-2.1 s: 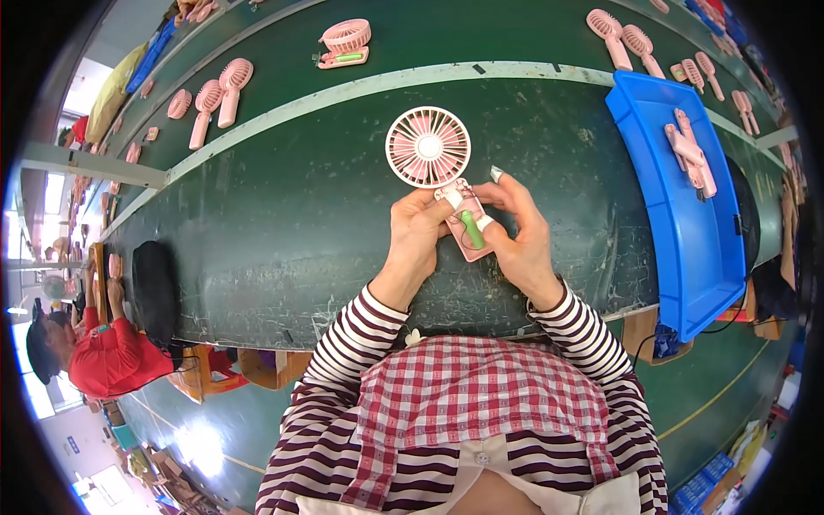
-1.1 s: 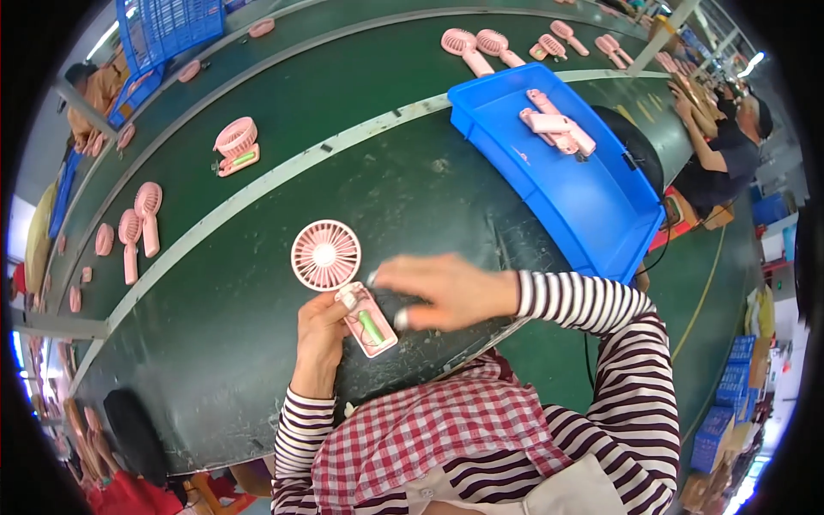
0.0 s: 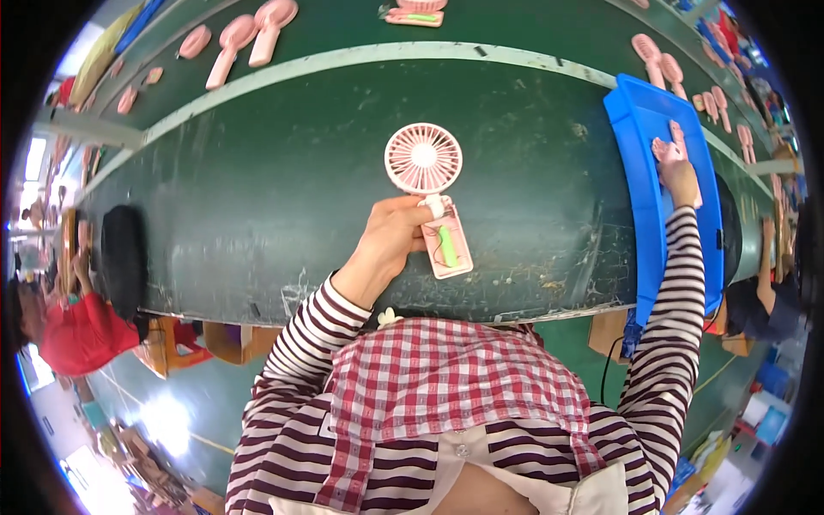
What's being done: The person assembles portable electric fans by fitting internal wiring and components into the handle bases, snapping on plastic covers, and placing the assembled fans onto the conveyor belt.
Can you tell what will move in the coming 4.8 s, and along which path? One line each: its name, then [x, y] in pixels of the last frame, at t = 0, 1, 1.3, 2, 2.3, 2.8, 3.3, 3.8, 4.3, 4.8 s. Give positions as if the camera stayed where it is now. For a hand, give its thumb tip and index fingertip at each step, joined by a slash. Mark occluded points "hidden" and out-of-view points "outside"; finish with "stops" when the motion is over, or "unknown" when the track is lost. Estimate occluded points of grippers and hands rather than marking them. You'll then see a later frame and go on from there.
pink handheld fan: [431, 191] [432, 202] [432, 202] [434, 201] [435, 201] [420, 184] [419, 181] [428, 181] [434, 170] [341, 49]
pink handle cover: [668, 151] [479, 221] [471, 244] [455, 240] [458, 242] [447, 232] [445, 234] [452, 234] [451, 217] [346, 100]
left hand: [428, 206]/[439, 206] [460, 220]/[469, 216] [446, 201]/[469, 214] [441, 195]/[470, 212] [460, 204]/[474, 216] [444, 195]/[457, 193] [440, 200]/[457, 188] [453, 205]/[467, 188] [461, 203]/[468, 181] [375, 81]/[366, 78]
right hand: [657, 161]/[669, 155] [496, 248]/[505, 200] [487, 265]/[497, 219] [471, 265]/[481, 224] [468, 262]/[478, 226] [468, 243]/[481, 227] [451, 245]/[457, 236] [449, 243]/[453, 224] [453, 226]/[453, 211] [451, 206]/[454, 187]

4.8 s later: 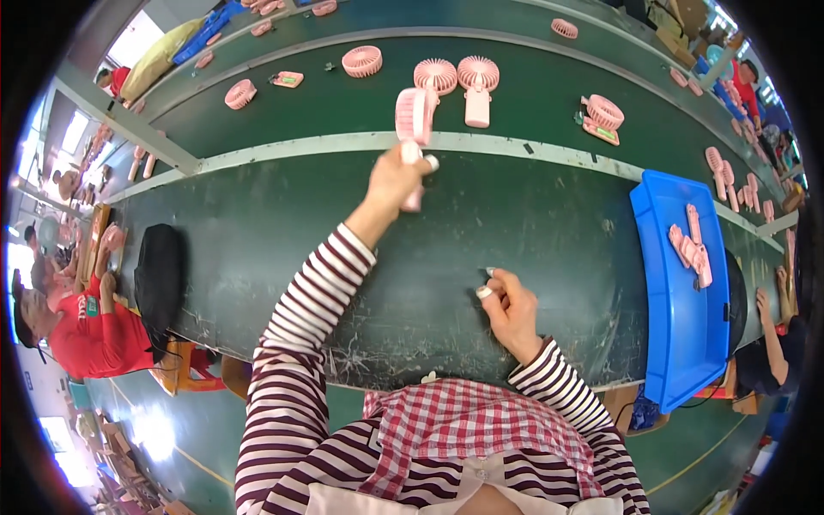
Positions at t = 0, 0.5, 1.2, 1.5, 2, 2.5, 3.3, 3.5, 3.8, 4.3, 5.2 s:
pink handheld fan: [413, 135] [390, 79] [571, 99] stops
pink handle cover: [412, 184] [385, 102] [566, 116] stops
blue plastic tray: [682, 283] [682, 283] [682, 283] [673, 279] [668, 280] [640, 213] [613, 142] [618, 158] [626, 193] [639, 280] [659, 277]
pink handle cover: hidden hidden hidden hidden hidden [629, 107] [500, 198] stops
pink handle cover: hidden hidden hidden hidden hidden [571, 215] [465, 204] [465, 204] [465, 204] [465, 204] [472, 210]
pink handle cover: hidden hidden [705, 259] [691, 250] [688, 249] [609, 183] [508, 211] stops
pink handle cover: hidden hidden [693, 248] [676, 241] [673, 237] [591, 184] [506, 242] stops
pink handle cover: [703, 269] [703, 269] [703, 269] [699, 264] [699, 264] [666, 159] [595, 248] stops
left hand: [433, 163]/[423, 157] [394, 103]/[375, 87] [428, 163]/[417, 142] [419, 162]/[408, 141] [415, 164]/[405, 145] [469, 171]/[468, 152] [473, 138]/[473, 103] [472, 118]/[468, 86] [472, 104]/[475, 81] [442, 151]/[436, 125] [480, 181]/[484, 148]
right hand: [490, 288]/[495, 271] [488, 283]/[494, 269] [681, 274]/[693, 267] [712, 361]/[716, 372] [689, 374]/[690, 369] [719, 315]/[721, 310] [755, 290]/[769, 286] [751, 290]/[769, 281] [712, 318]/[707, 308] [678, 379]/[676, 374] [507, 278]/[546, 235]

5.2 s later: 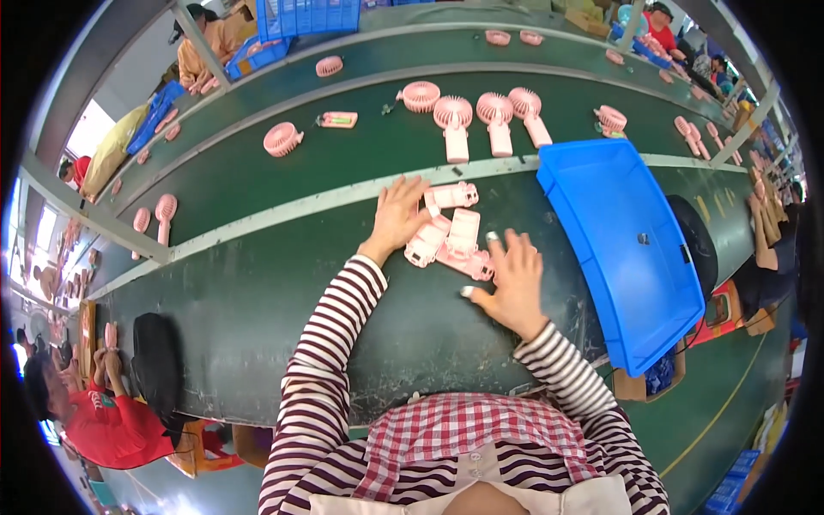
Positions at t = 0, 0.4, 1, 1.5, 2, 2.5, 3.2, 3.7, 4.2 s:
pink handle cover: [427, 241] [452, 252] [474, 246] stops
pink handle cover: [462, 233] [484, 220] [506, 217] stops
pink handle cover: [466, 261] [481, 244] [513, 241] stops
pink handle cover: [451, 196] [471, 190] [483, 186] stops
round pink fan head: [282, 139] [282, 139] [282, 139] [282, 139] [341, 110] [291, 307] [304, 352] [329, 317] [469, 301]
pink handle base with green battery and circuit board: [337, 120] [337, 120] [337, 120] [337, 120] [374, 112] [304, 372] [317, 325] [320, 311] [381, 342]
left hand: [429, 213]/[425, 182] [456, 235]/[459, 205] [422, 206]/[410, 190] [364, 146]/[361, 134] [372, 137]/[363, 138] [362, 234]/[372, 240] [351, 302]/[312, 282] [363, 283]/[338, 259] [374, 312]/[405, 304]
right hand: [475, 291]/[498, 243] [485, 262]/[496, 224] [422, 298]/[413, 285] [412, 297]/[406, 290] [412, 294]/[404, 286] [449, 250]/[448, 230] [397, 248]/[414, 213] [387, 281]/[406, 224] [499, 287]/[482, 224]

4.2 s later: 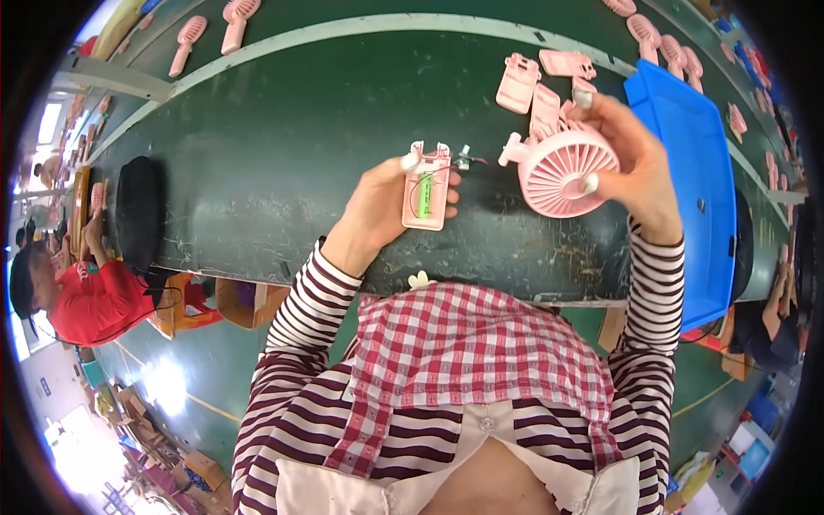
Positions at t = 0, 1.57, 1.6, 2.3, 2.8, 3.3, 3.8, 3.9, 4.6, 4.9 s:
round pink fan head: [566, 170] [455, 194] [458, 195] [597, 349] [617, 407] [655, 441] [642, 213] [634, 181] [563, 144] [548, 140]
pink handle base with green battery and circuit board: [426, 187] [415, 269] [416, 268] [544, 441] [580, 495] [547, 494] [554, 315] [555, 282] [541, 228] [523, 219]
left hand: [410, 154]/[449, 158] [456, 202]/[464, 222] [458, 202]/[466, 222] [444, 208]/[456, 217] [462, 226]/[463, 260] [493, 240]/[495, 243] [479, 187]/[488, 200] [479, 183]/[491, 197] [491, 178]/[504, 185] [518, 179]/[533, 186]
right hand: [582, 175]/[581, 95] [517, 253]/[512, 229] [515, 257]/[510, 235] [449, 272]/[458, 256] [456, 262]/[462, 253] [476, 274]/[479, 253] [475, 210]/[476, 196] [480, 201]/[481, 191] [521, 221]/[527, 213] [536, 227]/[539, 220]

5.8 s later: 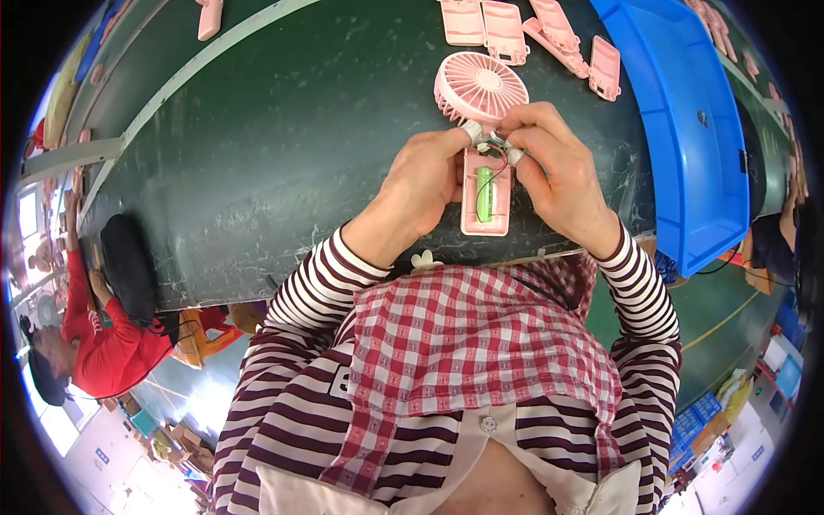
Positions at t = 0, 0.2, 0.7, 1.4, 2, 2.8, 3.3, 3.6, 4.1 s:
round pink fan head: [482, 90] [478, 90] [477, 91] [476, 96] [475, 99] [480, 102] [484, 105] stops
left hand: [466, 129]/[490, 137] [468, 125]/[490, 138] [473, 126]/[493, 139] [471, 143]/[488, 153] [482, 162]/[491, 160] [484, 166]/[493, 166] [482, 167]/[493, 167] [489, 188]/[499, 167] [492, 195]/[502, 171]
right hand: [522, 151]/[516, 141] [521, 150]/[514, 141] [523, 156]/[511, 145] [506, 183]/[496, 162] [506, 183]/[500, 162] [509, 183]/[501, 161] [510, 185]/[504, 167] [513, 184]/[506, 167] [515, 193]/[508, 167]

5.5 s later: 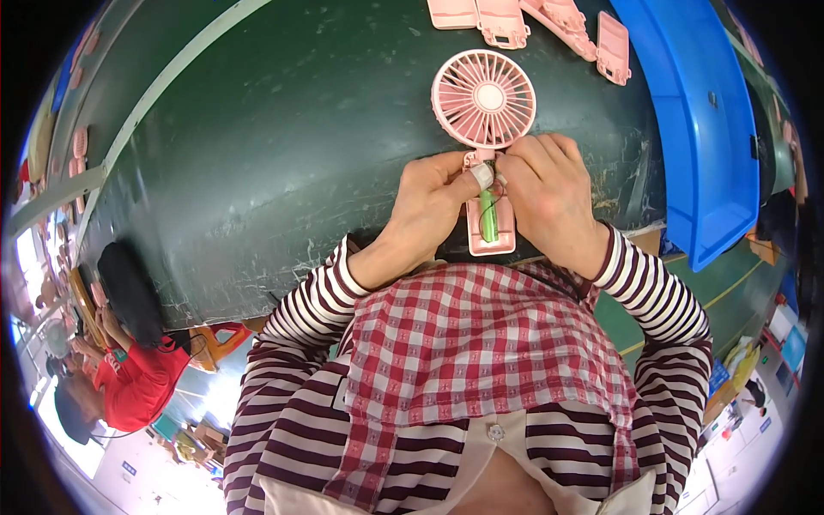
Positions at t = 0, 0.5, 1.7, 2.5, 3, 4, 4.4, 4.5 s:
pink handle cover: [613, 48] [613, 48] [611, 44] [590, 108] [521, 172] [504, 186] [500, 180] [501, 179]
round pink fan head: [484, 99] [467, 89] [445, 87] [449, 87] [454, 88] [463, 91] stops
pink handle base with green battery and circuit board: [489, 209] [487, 203] [475, 192] [478, 193] [491, 196] [497, 191] [495, 184] [497, 183]
left hand: [485, 170]/[499, 169] [488, 158]/[495, 155] [467, 152]/[476, 147] [470, 150]/[480, 147] [479, 149]/[490, 145] [458, 117]/[498, 145] [467, 122]/[500, 144] [481, 129]/[505, 144]
right hand: [513, 180]/[508, 164] [513, 179]/[513, 157] [616, 87]/[603, 45] [611, 138]/[599, 101] [526, 186]/[531, 125] [506, 206]/[525, 147] [496, 202]/[514, 144] [497, 202]/[513, 144]

